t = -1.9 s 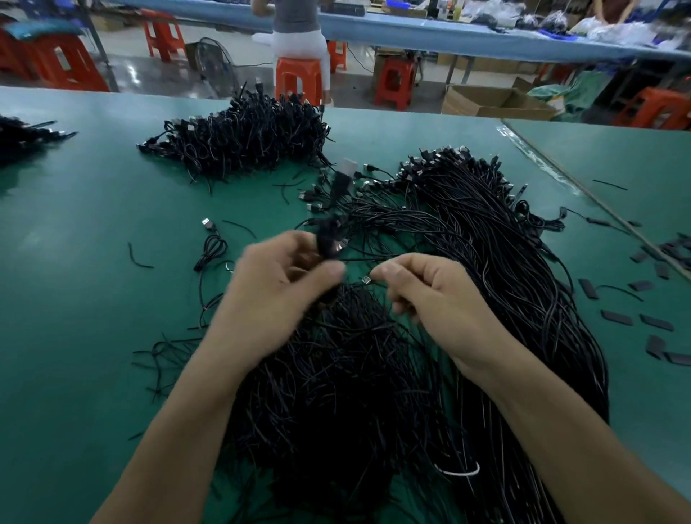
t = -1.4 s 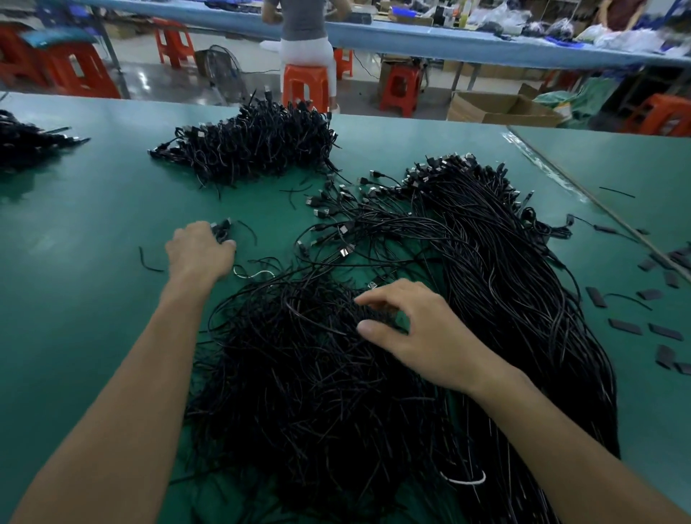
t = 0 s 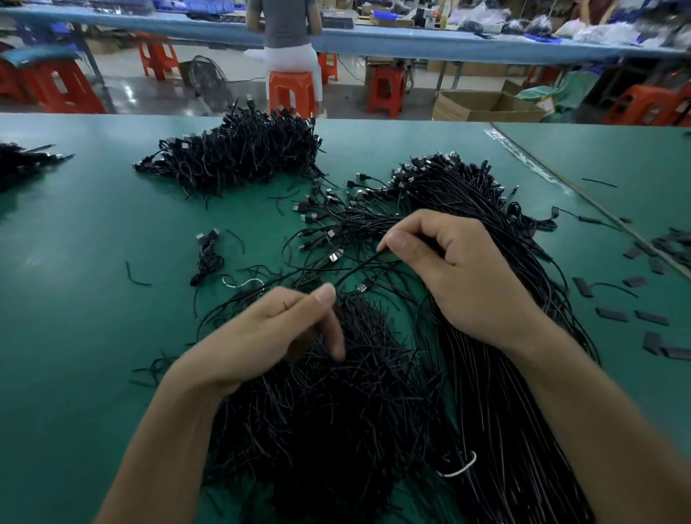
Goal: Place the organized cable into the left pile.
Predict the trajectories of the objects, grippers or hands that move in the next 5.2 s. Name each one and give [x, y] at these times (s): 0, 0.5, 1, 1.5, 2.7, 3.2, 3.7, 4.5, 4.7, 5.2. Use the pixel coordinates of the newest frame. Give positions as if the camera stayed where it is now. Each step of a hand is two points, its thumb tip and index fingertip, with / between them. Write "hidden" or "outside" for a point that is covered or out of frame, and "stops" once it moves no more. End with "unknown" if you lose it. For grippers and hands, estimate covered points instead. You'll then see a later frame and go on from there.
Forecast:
black USB cable: [348, 274] [301, 301] [318, 283] [335, 302] [312, 286] [339, 323] [340, 318] [335, 317] [319, 285] [301, 279]
left hand: [333, 276]/[343, 346] [266, 234]/[315, 234] [318, 242]/[318, 320] [330, 249]/[362, 241] [286, 234]/[336, 217] [349, 274]/[378, 323] [355, 273]/[327, 335] [311, 238]/[368, 308] [306, 239]/[321, 311] [283, 234]/[309, 304]
right hand: [389, 232]/[378, 250] [337, 326]/[344, 348] [352, 261]/[344, 274] [340, 315]/[368, 344] [334, 305]/[355, 333] [347, 304]/[358, 307] [352, 290]/[359, 295] [322, 274]/[328, 277] [337, 296]/[370, 293] [393, 401]/[426, 409]

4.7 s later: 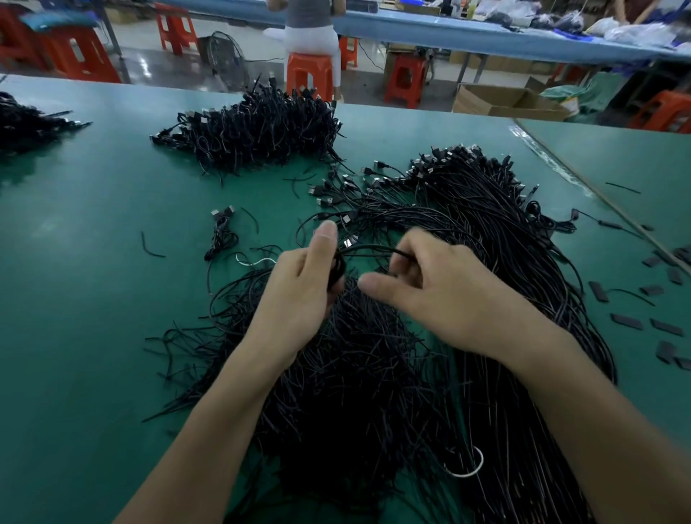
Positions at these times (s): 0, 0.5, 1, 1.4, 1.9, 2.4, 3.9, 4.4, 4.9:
black USB cable: [339, 267] [321, 259] [346, 278] [344, 274] [328, 258] [332, 311] [358, 300] [356, 320] [354, 322]
black twist tie: hidden hidden [380, 237] [343, 248] [340, 263] hidden [357, 270] hidden hidden
left hand: [329, 219]/[339, 293] [306, 212]/[328, 285] [345, 231]/[358, 302] [333, 217]/[383, 229] [304, 202]/[355, 254] [346, 262]/[346, 297] [355, 287]/[366, 299] [361, 304]/[362, 316] [357, 308]/[358, 319]
right hand: [358, 279]/[389, 278] [404, 387]/[437, 398] [390, 243]/[379, 236] [360, 270]/[345, 271] [347, 271]/[337, 269] [351, 292]/[345, 300] [367, 281]/[361, 282] [365, 300]/[362, 301] [364, 303]/[364, 303]

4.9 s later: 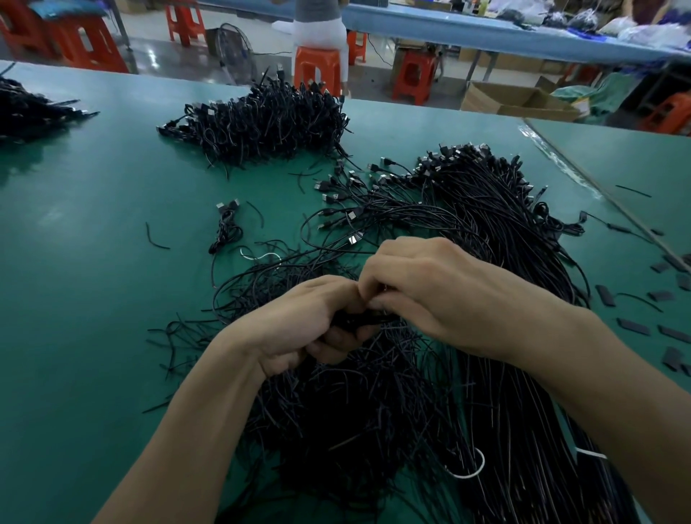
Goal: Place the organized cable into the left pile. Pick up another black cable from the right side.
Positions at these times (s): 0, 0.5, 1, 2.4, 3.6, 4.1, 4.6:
black USB cable: [358, 319] [375, 284] [375, 231] [366, 231] [366, 248] [367, 266] [361, 255]
left hand: [361, 305]/[362, 317] [385, 272]/[398, 269] [367, 243]/[388, 206] [377, 258]/[372, 220] [387, 261]/[379, 256] [365, 261]/[369, 238] [360, 257]/[369, 245]
right hand: [369, 300]/[369, 301] [384, 258]/[392, 253] [383, 244]/[407, 238] [382, 235]/[400, 229] [395, 235]/[413, 242] [388, 244]/[425, 248] [387, 248]/[428, 251]

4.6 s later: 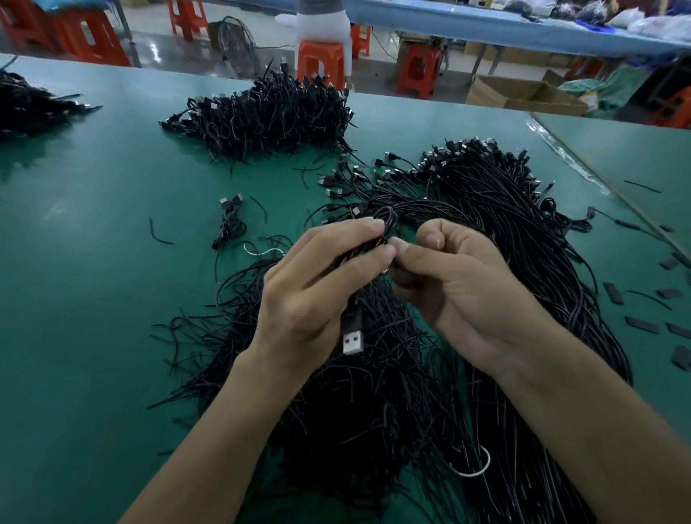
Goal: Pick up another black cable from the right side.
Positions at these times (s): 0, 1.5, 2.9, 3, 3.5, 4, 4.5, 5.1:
black USB cable: [367, 251] [277, 230] stops
black USB cable: hidden [421, 278] [396, 252] [418, 225] [405, 215] [380, 258] [392, 255] [375, 269]
left hand: [366, 253]/[375, 240] [339, 238]/[351, 231] [408, 226]/[415, 213] [376, 198]/[384, 214] [397, 209]/[368, 229] [397, 256]/[376, 308] [389, 236]/[390, 318] [379, 230]/[395, 284]
right hand: [393, 244]/[436, 247] [435, 308]/[443, 297] [420, 259]/[470, 313] [500, 231]/[549, 282] [423, 251]/[432, 217] [385, 281]/[371, 256] [405, 215]/[396, 250] [382, 252]/[366, 259]

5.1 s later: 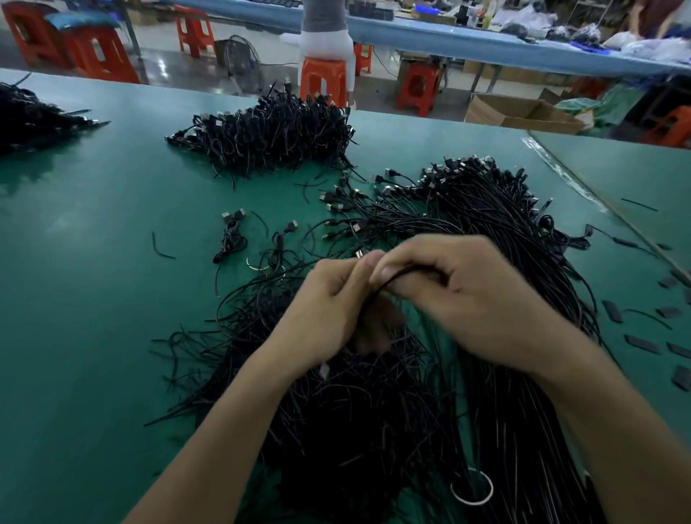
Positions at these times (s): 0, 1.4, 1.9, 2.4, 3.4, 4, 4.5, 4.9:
black USB cable: [376, 290] [341, 271] [363, 316] [342, 331] [320, 253] [315, 251] [365, 296] [341, 263]
black twist tie: hidden hidden hidden hidden [402, 338] [403, 323] [329, 266] [333, 269]
left hand: [380, 251]/[396, 305] [355, 227]/[359, 286] [378, 262]/[397, 311] [389, 265]/[355, 323] [310, 219]/[303, 279] [302, 211]/[318, 285] [367, 249]/[376, 273] [310, 215]/[369, 221]
right hand: [383, 274]/[367, 281] [395, 259]/[382, 277] [375, 311]/[381, 330] [381, 290]/[389, 288] [406, 337]/[389, 330] [408, 325]/[403, 325] [359, 278]/[348, 271] [356, 283]/[355, 276]

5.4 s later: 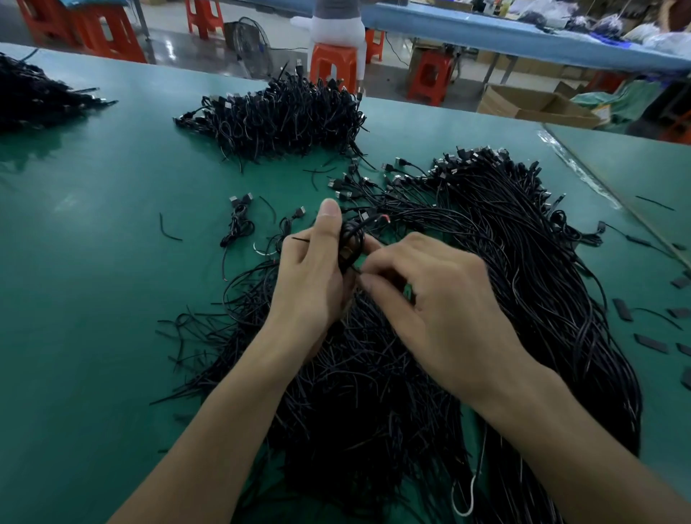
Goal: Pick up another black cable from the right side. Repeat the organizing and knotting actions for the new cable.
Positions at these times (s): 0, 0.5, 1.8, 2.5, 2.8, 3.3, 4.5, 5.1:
black USB cable: [351, 242] [354, 313] [385, 297] [368, 304] [388, 266] [385, 239] [390, 245] [408, 271]
left hand: [331, 198]/[376, 256] [378, 265]/[363, 306] [400, 340]/[405, 328] [384, 283]/[397, 286] [395, 267]/[407, 254] [388, 251]/[390, 235] [379, 263]/[399, 280] [385, 272]/[419, 267]
right hand: [365, 276]/[359, 274] [368, 288]/[366, 289] [368, 307]/[362, 292] [387, 264]/[393, 270] [399, 242]/[409, 244] [390, 242]/[383, 254] [401, 236]/[397, 254] [411, 243]/[405, 266]

